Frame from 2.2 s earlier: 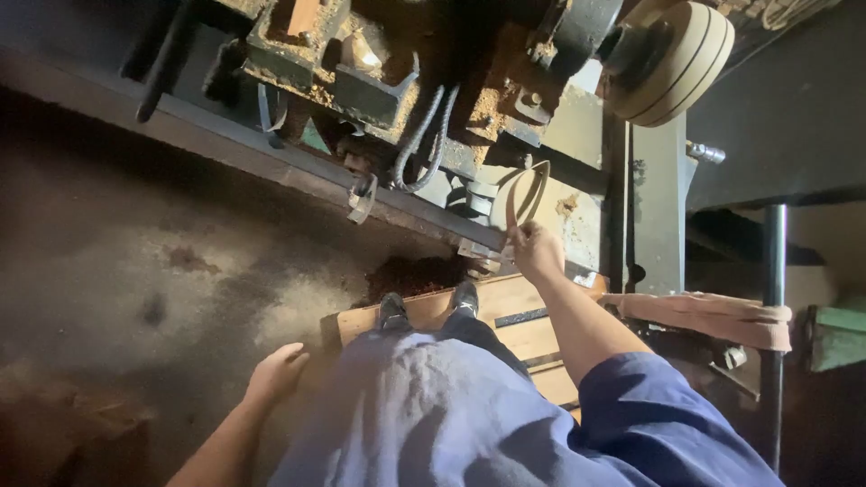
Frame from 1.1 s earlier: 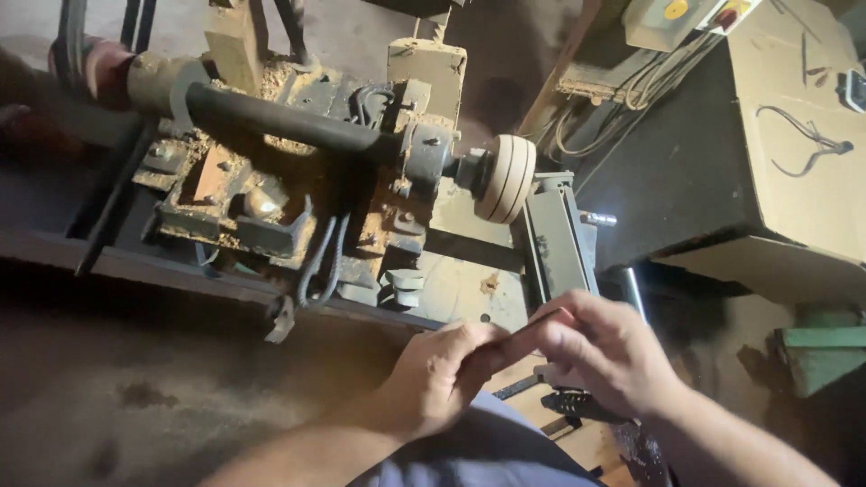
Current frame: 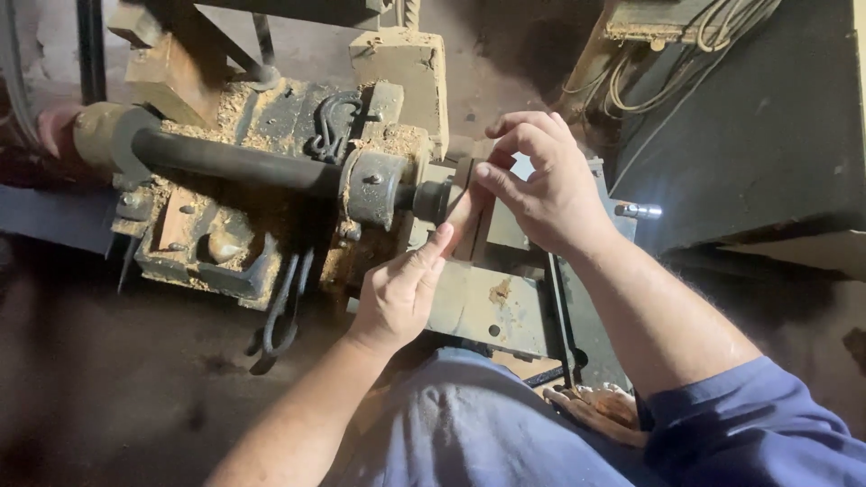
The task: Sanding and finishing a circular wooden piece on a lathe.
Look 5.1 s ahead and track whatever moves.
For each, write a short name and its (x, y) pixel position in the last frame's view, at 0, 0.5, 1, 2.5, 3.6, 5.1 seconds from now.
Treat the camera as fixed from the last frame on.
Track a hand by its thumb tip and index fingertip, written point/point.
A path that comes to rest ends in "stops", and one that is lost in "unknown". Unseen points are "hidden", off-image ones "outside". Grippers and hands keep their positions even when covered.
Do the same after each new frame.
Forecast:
narrow reddish sanding belt loop: (464, 211) (452, 206) (483, 214) (463, 211) (468, 220) (508, 262)
left hand: (435, 261)/(450, 223) (426, 255)/(439, 218) (449, 265)/(466, 234) (431, 263)/(442, 231) (439, 265)/(452, 234) (472, 318)/(499, 296)
right hand: (479, 166)/(497, 169) (470, 159)/(491, 167) (494, 167)/(512, 168) (480, 170)/(499, 175) (479, 180)/(501, 181) (515, 239)/(529, 214)

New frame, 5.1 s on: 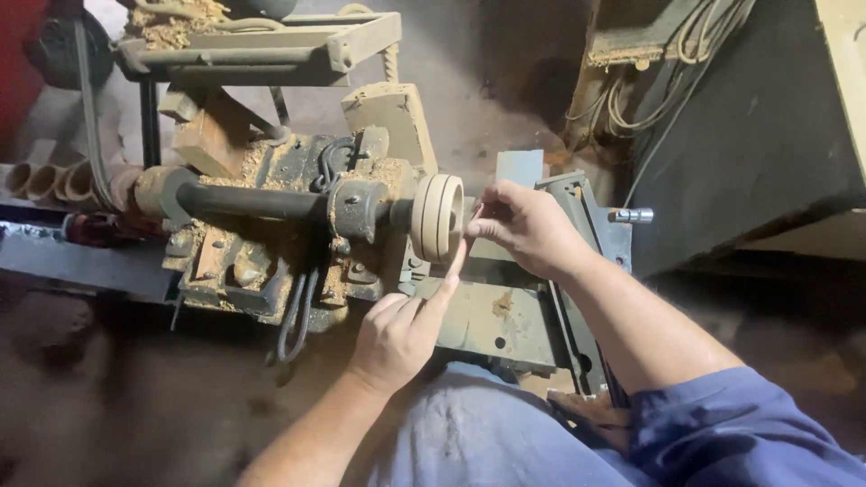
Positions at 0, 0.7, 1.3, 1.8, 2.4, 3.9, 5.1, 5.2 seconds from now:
narrow reddish sanding belt loop: (461, 252) (448, 284) (451, 289) (452, 299) (457, 292) (478, 313) (461, 212) (463, 211)
left hand: (434, 303)/(454, 280) (444, 323)/(445, 287) (449, 331)/(444, 296) (451, 339)/(450, 289) (453, 336)/(455, 300) (485, 357)/(451, 367) (469, 361)/(471, 325) (467, 359)/(473, 327)
right hand: (465, 232)/(478, 211) (453, 256)/(474, 247) (456, 266)/(461, 275) (450, 294)/(457, 254) (451, 295)/(453, 249) (459, 264)/(460, 217) (488, 216)/(459, 206) (486, 211)/(456, 203)

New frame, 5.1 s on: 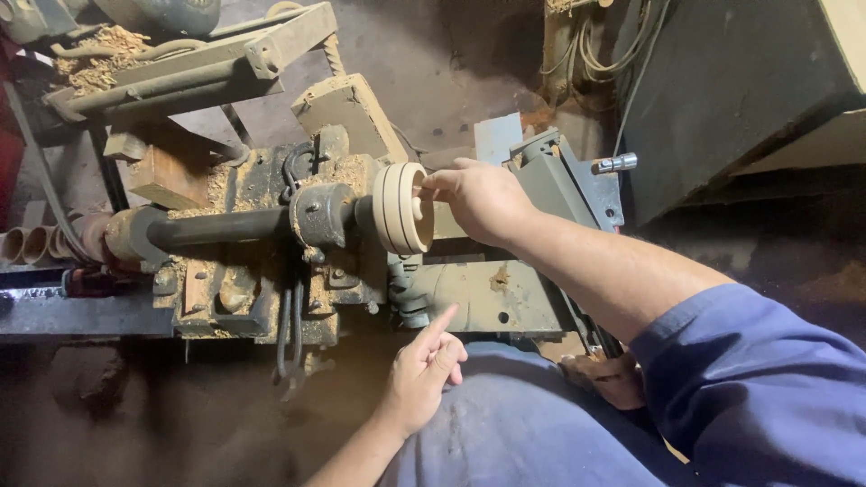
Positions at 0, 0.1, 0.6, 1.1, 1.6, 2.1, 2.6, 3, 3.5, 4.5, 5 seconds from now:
narrow reddish sanding belt loop: (425, 193) (426, 192) (421, 190) (575, 213) (433, 217) (429, 203) (426, 192) (427, 196) (518, 277) (495, 275) (487, 289)
left hand: (456, 343)/(456, 306) (454, 342)/(458, 307) (450, 340)/(460, 313) (454, 343)/(457, 309) (453, 343)/(462, 318) (444, 339)/(460, 322) (447, 334)/(463, 320) (446, 335)/(462, 322) stops
right hand: (453, 192)/(422, 188) (449, 187)/(418, 185) (451, 192)/(422, 195) (473, 181)/(462, 176) (457, 223)/(432, 234) (448, 206)/(421, 210) (440, 192)/(422, 203) (435, 195)/(415, 193) (429, 200)/(424, 210) (430, 217)/(418, 195) (440, 218)/(424, 192)

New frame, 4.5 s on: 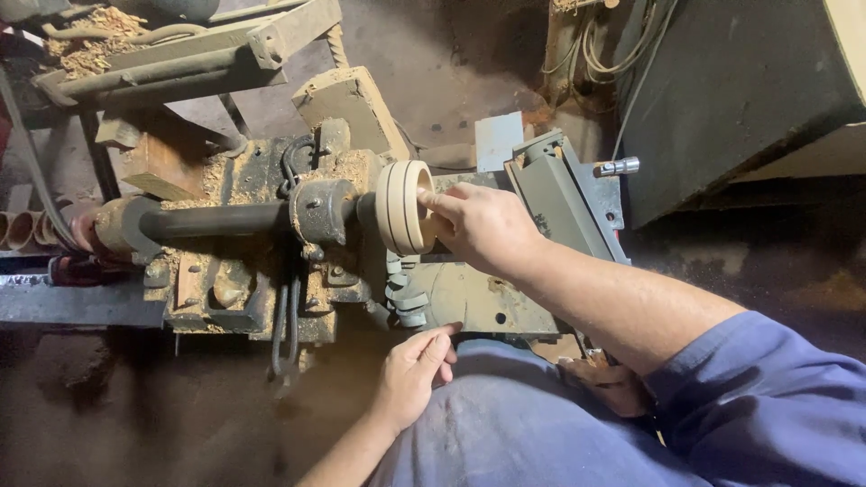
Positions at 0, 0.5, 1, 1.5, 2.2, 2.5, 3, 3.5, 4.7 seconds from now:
narrow reddish sanding belt loop: (498, 279) (490, 293) (498, 275) (493, 273) (514, 308) (527, 298) (494, 305) stops
left hand: (443, 339)/(458, 330) (444, 339)/(459, 328) (445, 335)/(460, 326) (445, 335)/(461, 329) (446, 331)/(460, 318) (465, 324)/(474, 340) (487, 277)/(480, 254) (500, 292)/(503, 271) (497, 281)/(507, 277)
right hand: (434, 218)/(423, 195) (443, 218)/(428, 191) (454, 203)/(423, 190) (449, 215)/(426, 196) (442, 228)/(442, 226) (430, 220)/(435, 223) (433, 224)/(427, 206) (439, 228)/(433, 213) (441, 232)/(426, 213)

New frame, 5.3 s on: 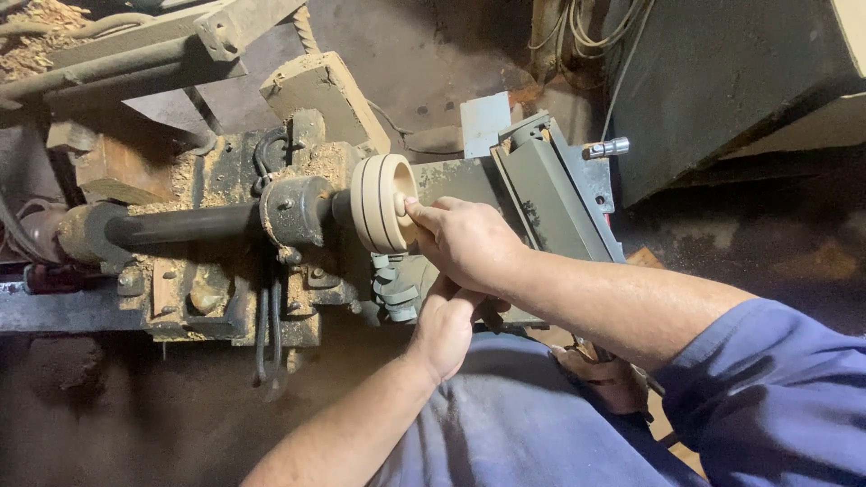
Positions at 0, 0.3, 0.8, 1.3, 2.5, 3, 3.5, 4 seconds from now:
narrow reddish sanding belt loop: (487, 308) (486, 312) (481, 308) (478, 301) (464, 281) (465, 285) (422, 283) (437, 284)
left hand: (482, 281)/(493, 276) (485, 279)/(494, 288) (482, 286)/(494, 297) (478, 280)/(487, 292) (466, 299)/(467, 298) (459, 328)/(456, 305) (419, 325)/(418, 309) (444, 322)/(431, 291)
right hand: (423, 235)/(411, 214) (424, 230)/(410, 212) (424, 224)/(411, 209) (423, 219)/(414, 204) (417, 214)/(408, 209) (432, 170)/(437, 154) (425, 169)/(425, 166) (426, 175)/(419, 167)

